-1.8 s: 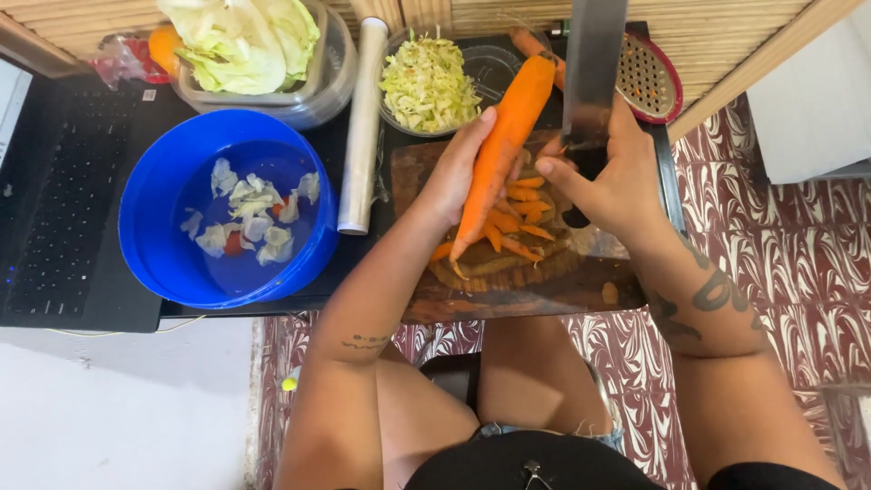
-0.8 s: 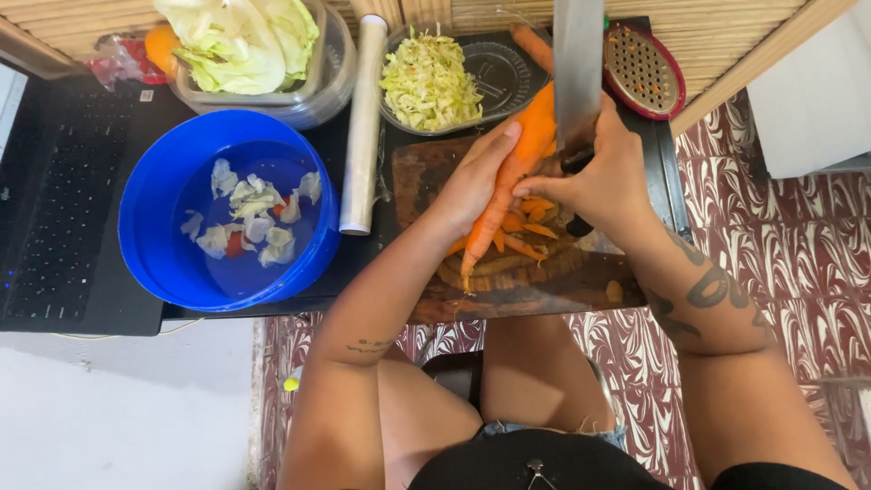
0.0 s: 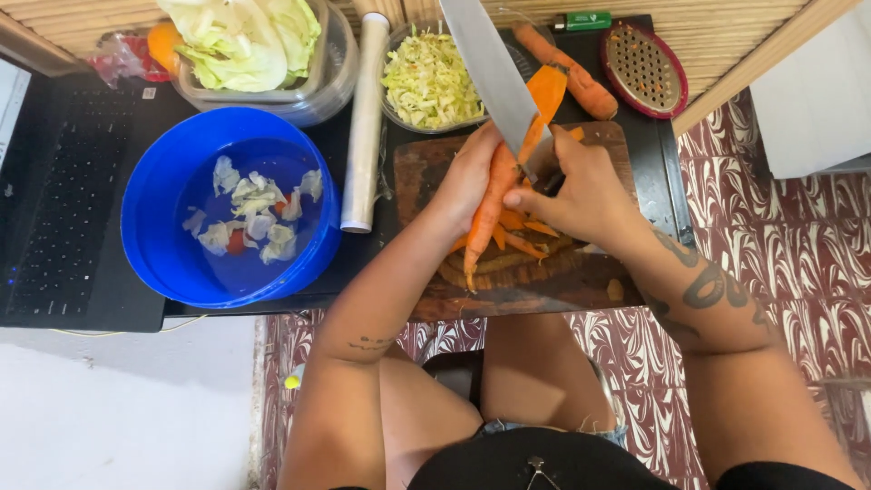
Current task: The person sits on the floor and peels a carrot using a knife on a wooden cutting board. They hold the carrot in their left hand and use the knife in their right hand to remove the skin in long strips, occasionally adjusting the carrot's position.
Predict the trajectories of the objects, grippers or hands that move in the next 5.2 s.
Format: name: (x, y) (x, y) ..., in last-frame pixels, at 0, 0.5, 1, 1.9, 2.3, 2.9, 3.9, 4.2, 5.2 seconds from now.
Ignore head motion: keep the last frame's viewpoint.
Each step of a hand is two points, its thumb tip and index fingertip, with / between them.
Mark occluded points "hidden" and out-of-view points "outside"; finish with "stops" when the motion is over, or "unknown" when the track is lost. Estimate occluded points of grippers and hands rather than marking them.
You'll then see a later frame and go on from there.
large orange carrot: (508, 165) (506, 163) (501, 147) (498, 156) (511, 166) stops
large chef's knife with black handle: (505, 95) (483, 114) (454, 145) (565, 111) (562, 91) (534, 91) (543, 84) (541, 85) (512, 99)
left hand: (507, 120)/(529, 128) (500, 121)/(523, 135) (491, 110)/(517, 123) (501, 119)/(524, 112) (516, 123)/(533, 117) (521, 98)/(541, 151) (504, 110)/(522, 145) (506, 109)/(524, 147) (499, 115)/(517, 147)
right hand: (503, 195)/(542, 149) (491, 219)/(531, 166) (496, 209)/(523, 207) (575, 176)/(559, 165) (504, 184)/(567, 136) (504, 192)/(553, 136) (498, 203)/(553, 141) (496, 202)/(550, 156) (495, 211)/(538, 172)

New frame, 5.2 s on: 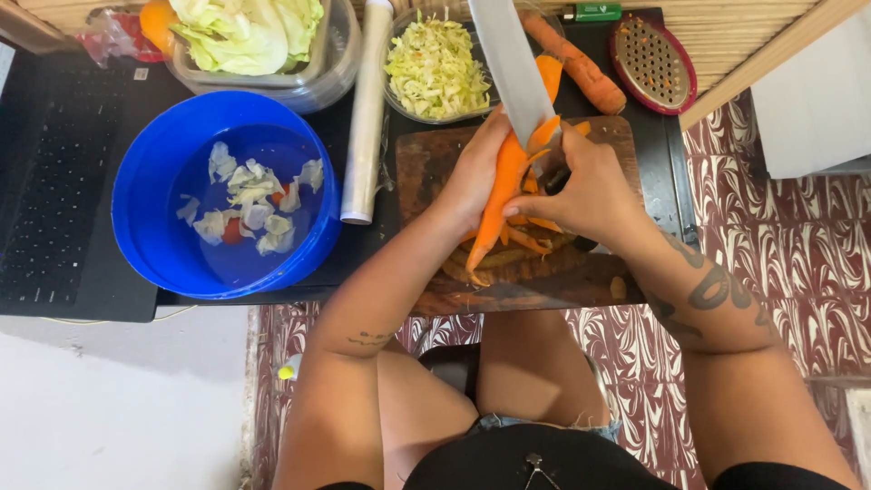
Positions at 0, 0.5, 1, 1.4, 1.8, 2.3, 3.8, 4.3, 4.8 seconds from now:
large orange carrot: (513, 159) (519, 149) (518, 144) (484, 123) (476, 129) (499, 142) (477, 104) (477, 119) (496, 116)
large chef's knife with black handle: (521, 90) (470, 122) (455, 134) (457, 146) (516, 132) (488, 123) (425, 220) (497, 133) (529, 91)
left hand: (509, 106)/(525, 139) (504, 103)/(521, 135) (503, 96)/(521, 125) (452, 78)/(509, 76) (467, 73)/(518, 76) (483, 90)/(535, 94) (461, 65)/(515, 56) (465, 79)/(512, 76) (499, 90)/(516, 80)
right hand: (501, 205)/(545, 166) (505, 197)/(538, 194) (491, 236)/(536, 197) (507, 216)/(537, 201) (584, 166)/(555, 250) (500, 238)/(537, 178) (491, 227)/(507, 232) (513, 208)/(555, 201) (545, 159)/(544, 167)

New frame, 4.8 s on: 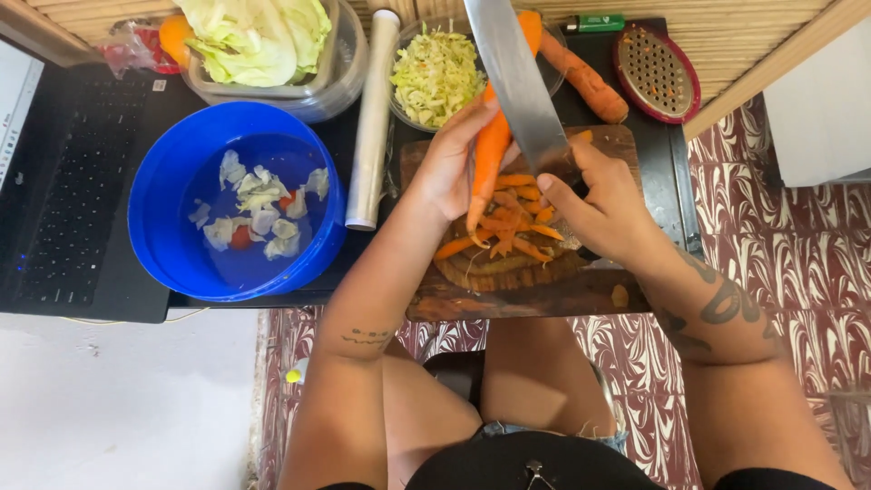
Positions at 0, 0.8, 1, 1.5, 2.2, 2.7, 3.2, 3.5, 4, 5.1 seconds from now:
large orange carrot: (497, 125) (525, 106) (529, 109) (525, 106) (480, 100) (488, 128) (310, 247) (300, 344) (427, 310) (436, 296)
large chef's knife with black handle: (527, 102) (497, 112) (493, 114) (462, 145) (486, 156) (527, 109) (660, 144) (484, 311) (564, 218) (495, 253)
pile of carrot peels: (512, 218) (512, 218) (512, 218) (512, 218) (512, 218) (512, 218) (512, 218) (512, 218) (533, 214) (529, 213)
left hand: (499, 101)/(516, 91) (512, 117)/(558, 111) (516, 120)/(561, 103) (509, 117)/(561, 104) (459, 83)/(521, 87) (480, 90)/(514, 72) (345, 258)/(296, 219) (316, 345)/(204, 347) (420, 322)/(368, 312) (434, 315)/(404, 327)
right hand: (542, 168)/(541, 175) (534, 180)/(527, 176) (533, 182)/(529, 176) (513, 206)/(537, 209) (507, 214)/(535, 206) (530, 184)/(548, 176) (696, 210)/(702, 199) (557, 336)/(517, 306) (607, 279)/(598, 232) (567, 322)/(526, 268)

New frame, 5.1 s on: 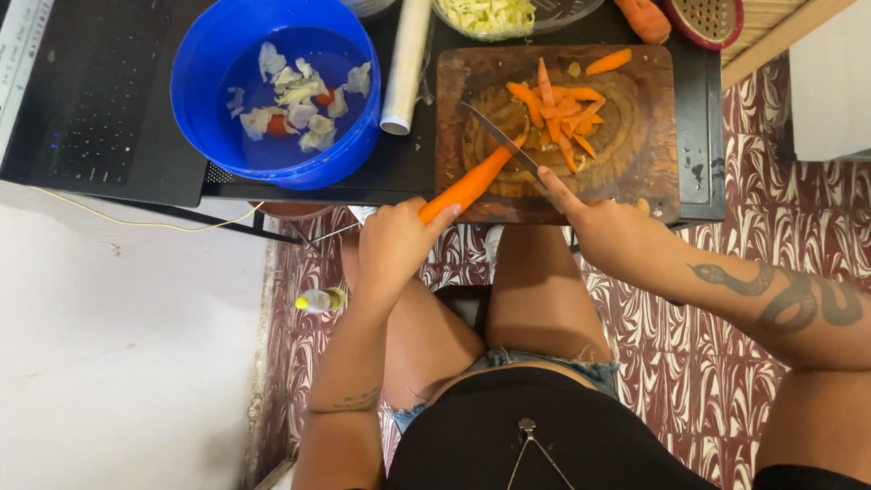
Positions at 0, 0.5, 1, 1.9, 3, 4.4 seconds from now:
large orange carrot: (460, 193) (446, 190) (405, 229) (420, 225) (443, 158) (519, 30)
large chef's knife with black handle: (520, 155) (543, 156) (663, 210) (610, 159) (665, 58) outside
pile of carrot peels: (558, 114) (558, 108) (561, 116) (555, 100) (552, 71) (552, 71)
left hand: (458, 208)/(425, 225) (443, 206)/(422, 227) (388, 248)/(384, 280) (389, 245)/(404, 277) (432, 175)/(396, 147) outside
right hand: (583, 224)/(548, 173) (587, 207)/(563, 155) (741, 215)/(725, 205) (674, 156)/(666, 146) (711, 97)/(706, 103) (554, 63)/(570, 63)

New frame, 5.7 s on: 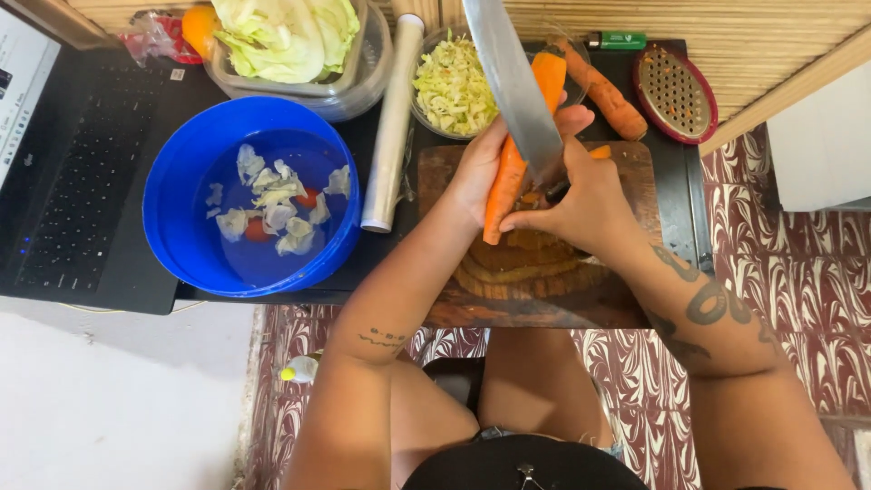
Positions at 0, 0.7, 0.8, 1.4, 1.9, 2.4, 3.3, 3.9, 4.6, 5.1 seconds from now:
large orange carrot: (519, 147) (516, 142) (517, 142) (507, 139) (503, 139) (482, 132) (521, 139) (524, 138) (486, 122) (491, 141)
large chef's knife with black handle: (527, 112) (482, 129) (480, 128) (473, 133) (465, 148) (492, 135) (548, 91) (518, 105) (503, 121) (496, 129)
left hand: (520, 104)/(567, 96) (500, 97)/(551, 96) (501, 97)/(550, 97) (484, 94)/(532, 88) (479, 95)/(525, 89) (479, 89)/(497, 76) (518, 101)/(542, 100) (527, 106)/(554, 103) (472, 86)/(511, 72) (476, 95)/(511, 103)
right hand: (499, 222)/(540, 147) (500, 221)/(528, 185) (501, 220)/(523, 182) (494, 254)/(513, 183) (500, 248)/(517, 203) (510, 238)/(547, 190) (506, 206)/(562, 132) (501, 209)/(539, 149) (526, 186)/(548, 185) (504, 249)/(538, 184)

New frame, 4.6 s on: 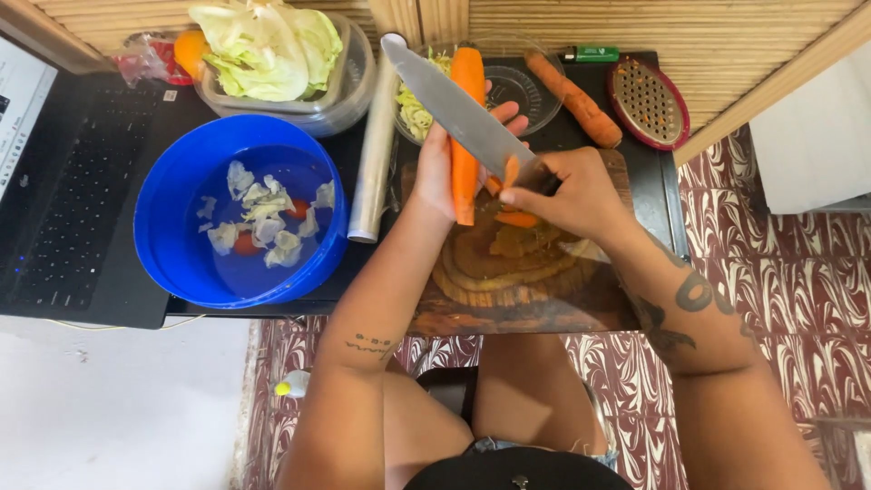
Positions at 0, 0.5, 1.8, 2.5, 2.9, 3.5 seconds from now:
large orange carrot: (465, 136) (470, 154) (466, 146) (455, 125) (487, 140) (482, 138)
large chef's knife with black handle: (479, 135) (472, 143) (438, 195) (468, 157) (459, 154) (435, 196)
left hand: (450, 103)/(487, 88) (453, 110)/(488, 118) (432, 107)/(483, 121) (438, 106)/(466, 106) (469, 111)/(512, 108) (465, 110)/(502, 107)
right hand: (504, 196)/(525, 194) (484, 257)/(515, 193) (478, 240)/(516, 230) (489, 224)/(522, 183) (477, 250)/(511, 192) (474, 238)/(502, 225)

